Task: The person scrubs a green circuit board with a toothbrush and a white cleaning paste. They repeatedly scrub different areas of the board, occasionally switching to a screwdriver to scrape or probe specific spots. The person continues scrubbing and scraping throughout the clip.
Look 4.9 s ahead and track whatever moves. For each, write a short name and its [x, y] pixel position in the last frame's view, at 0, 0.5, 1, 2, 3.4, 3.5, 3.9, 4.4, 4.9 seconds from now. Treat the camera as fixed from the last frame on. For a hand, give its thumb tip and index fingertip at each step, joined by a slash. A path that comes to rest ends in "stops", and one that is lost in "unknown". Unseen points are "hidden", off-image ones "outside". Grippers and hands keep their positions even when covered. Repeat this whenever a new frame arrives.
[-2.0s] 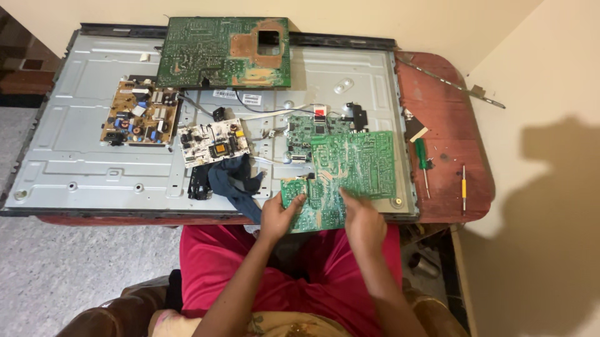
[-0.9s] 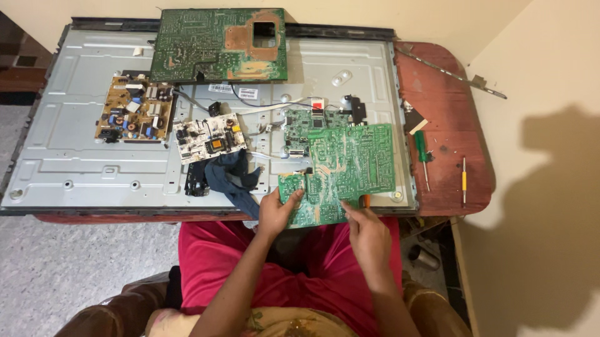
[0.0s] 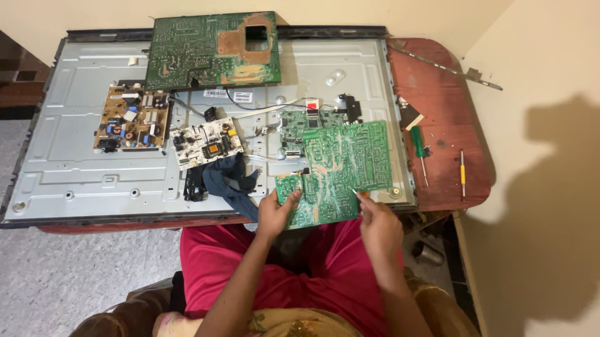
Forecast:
slim metal scraping tool: [359, 198] hidden hidden [318, 225] [316, 230] hidden hidden hidden hidden
right hand: [361, 205]/[355, 189] [362, 216]/[354, 202] [349, 214]/[342, 199] [319, 230]/[309, 218] [321, 235]/[307, 223] [319, 233]/[308, 221] [320, 232]/[310, 221] [319, 230]/[308, 219] [319, 223]/[309, 216]

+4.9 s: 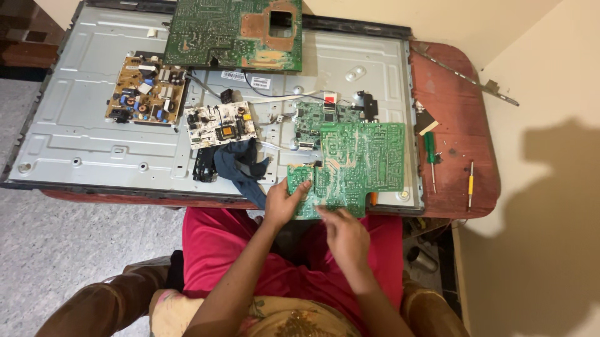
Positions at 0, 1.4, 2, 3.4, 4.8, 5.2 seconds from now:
right hand: [328, 218]/[318, 210] [330, 215]/[319, 203] [331, 218]/[319, 207] [326, 205]/[317, 195] [325, 207]/[316, 196] [327, 210]/[318, 203]

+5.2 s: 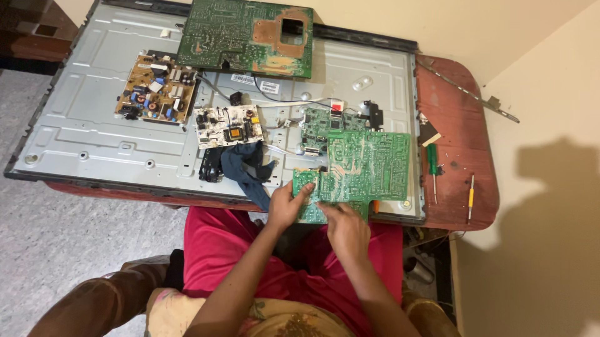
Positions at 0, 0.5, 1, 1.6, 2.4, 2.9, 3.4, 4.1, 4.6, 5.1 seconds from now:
orange toothbrush: [376, 205] [376, 205] [376, 205] [389, 208] [408, 212] [353, 214] [336, 233] [354, 216] [337, 244] [411, 197]
left hand: [311, 185]/[305, 187] [311, 185]/[305, 188] [309, 186]/[304, 187] [310, 187]/[305, 188] [309, 186]/[305, 190] [299, 182]/[299, 191] [299, 183]/[299, 189] stops
right hand: [330, 213]/[321, 206] [332, 217]/[320, 206] [331, 222]/[320, 209] [380, 204]/[393, 205] [433, 239]/[427, 239] [379, 227]/[371, 221] [365, 234]/[355, 235] [374, 234]/[365, 235] [374, 244]/[364, 247] [414, 211]/[410, 206]

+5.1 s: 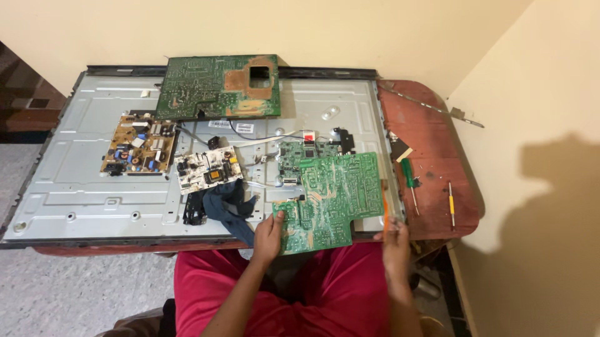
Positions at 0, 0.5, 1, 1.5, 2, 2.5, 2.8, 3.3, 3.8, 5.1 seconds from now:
orange toothbrush: [385, 210] [369, 224] [361, 221] stops
slim metal scraping tool: hidden hidden hidden [313, 231] [312, 240] [310, 247] [311, 237] [310, 238] hidden hidden
right hand: [391, 224]/[388, 219] [372, 220]/[383, 215] [315, 241]/[309, 231] [316, 240]/[302, 229] [313, 248]/[301, 238] [309, 257]/[295, 244] [310, 247]/[296, 236] [309, 246]/[297, 237] [312, 249]/[300, 239] [302, 251]/[291, 243]

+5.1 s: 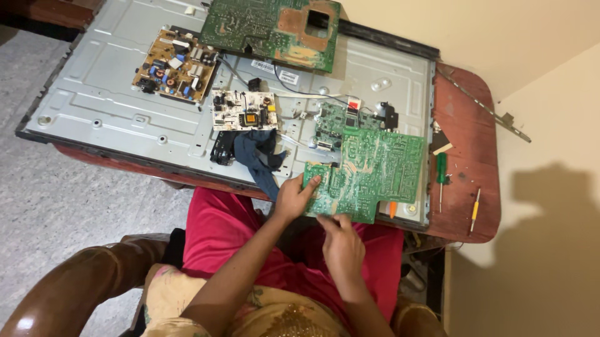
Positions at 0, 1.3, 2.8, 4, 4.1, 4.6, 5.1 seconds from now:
slim metal scraping tool: hidden [343, 222] [330, 221] [328, 236] [325, 230] [360, 228] [366, 220]
right hand: [330, 223]/[320, 212] [327, 216]/[327, 207] [319, 214]/[321, 209] [313, 222]/[313, 216] [313, 222]/[313, 217] [342, 211]/[343, 205] [354, 210]/[354, 202]

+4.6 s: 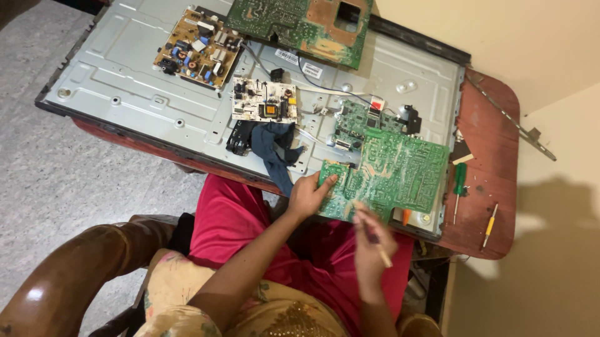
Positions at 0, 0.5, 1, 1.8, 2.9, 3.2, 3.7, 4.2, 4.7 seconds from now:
slim metal scraping tool: [373, 236] [379, 228] [370, 217] [355, 226] [359, 226] [357, 223] [345, 227] [335, 228] [336, 231]
right hand: [356, 217]/[358, 210] [368, 216]/[368, 208] [359, 211]/[360, 204] [345, 217]/[349, 212] [344, 214]/[349, 209] [341, 212]/[346, 208] [336, 214]/[342, 213] [330, 214]/[332, 215] [329, 214]/[331, 214]

